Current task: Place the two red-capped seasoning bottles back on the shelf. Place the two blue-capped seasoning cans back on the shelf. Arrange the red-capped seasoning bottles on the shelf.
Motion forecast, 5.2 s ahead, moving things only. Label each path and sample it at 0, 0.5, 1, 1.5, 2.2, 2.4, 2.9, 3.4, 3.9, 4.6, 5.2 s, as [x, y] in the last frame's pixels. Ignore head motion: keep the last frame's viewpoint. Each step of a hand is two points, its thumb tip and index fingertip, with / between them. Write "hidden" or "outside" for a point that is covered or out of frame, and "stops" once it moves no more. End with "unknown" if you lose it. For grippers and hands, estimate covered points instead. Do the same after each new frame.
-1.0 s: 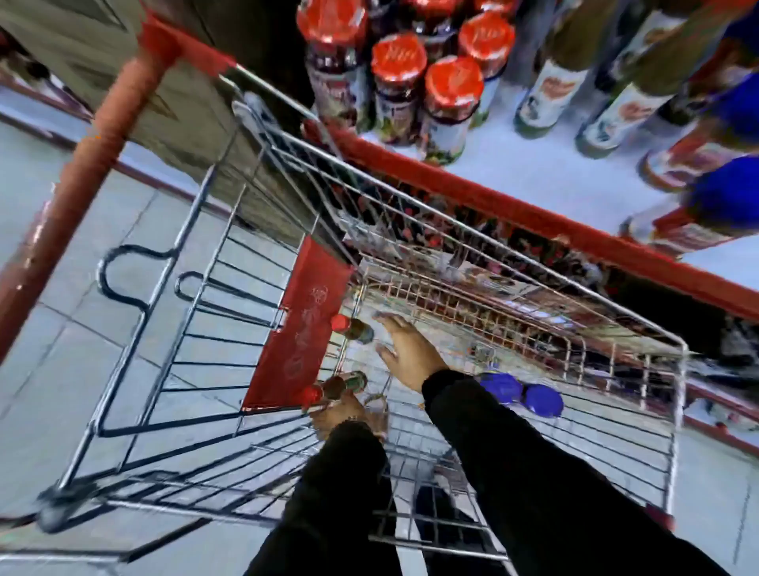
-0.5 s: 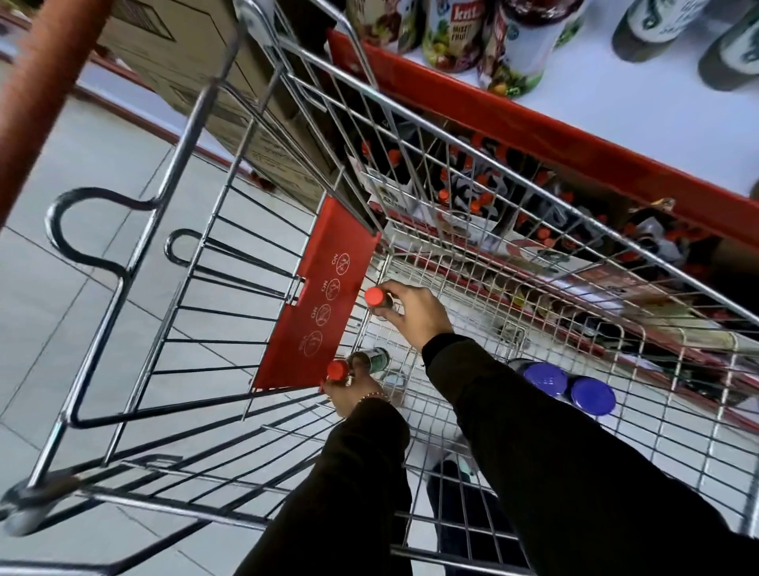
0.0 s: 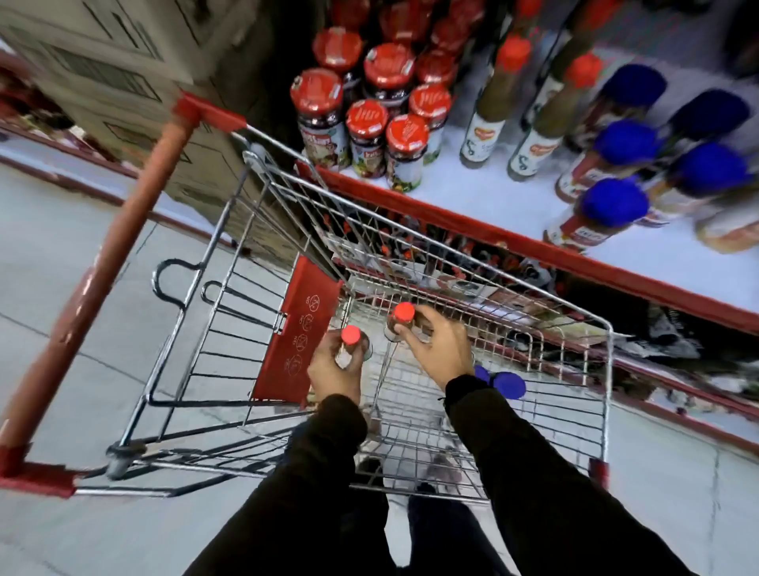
red-capped green sauce bottle: [355, 342] [416, 246] [475, 157] [468, 163] stops
red-capped green sauce bottle: [400, 321] [498, 251] [541, 179] [532, 181] [526, 184] stops
blue-capped jar with green label: [479, 375] [479, 375] [479, 375] [479, 375] [479, 375] [479, 375] [470, 378] [545, 360] [706, 245] [687, 242] [684, 242]
blue-capped jar with orange label: [506, 386] [506, 386] [506, 386] [506, 386] [506, 386] [506, 386] [517, 391] [630, 389] outside outside outside
left hand: [365, 346]/[351, 340] [440, 245]/[417, 227] [498, 146]/[480, 127] [493, 161]/[475, 129] [467, 369]/[466, 333] [463, 401]/[463, 365] [472, 397]/[465, 368] [558, 388]/[533, 344] [742, 278]/[703, 225] [699, 276]/[671, 223] [543, 226]/[532, 171]
right hand: [397, 326]/[410, 305] [501, 246]/[522, 235] [540, 168]/[563, 161] [528, 188]/[562, 162] [532, 401]/[530, 363] [518, 417]/[518, 376] [512, 406]/[521, 382] [608, 408]/[642, 377] outside outside [599, 229]/[667, 172]

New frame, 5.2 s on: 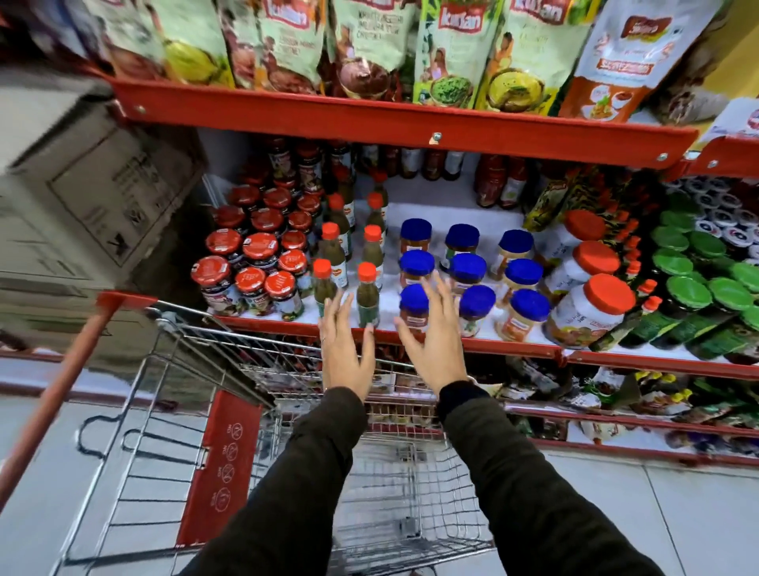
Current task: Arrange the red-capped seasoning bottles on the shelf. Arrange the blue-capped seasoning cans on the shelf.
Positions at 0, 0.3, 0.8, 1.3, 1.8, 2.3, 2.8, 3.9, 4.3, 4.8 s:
left hand: [366, 324]/[350, 293] [335, 300]/[309, 271] [332, 288]/[323, 272] [323, 290]/[324, 268] [334, 289]/[323, 270] [331, 292]/[316, 280] [336, 290]/[315, 281] [463, 298]/[476, 300] [460, 289]/[471, 294] [498, 328]/[495, 325]
right hand: [398, 318]/[422, 279] [356, 296]/[377, 268] [360, 288]/[365, 274] [356, 288]/[369, 273] [357, 291]/[373, 272] [360, 295]/[369, 280] [359, 295]/[371, 277] [509, 291]/[484, 290] [507, 307]/[483, 302] [558, 331]/[552, 319]

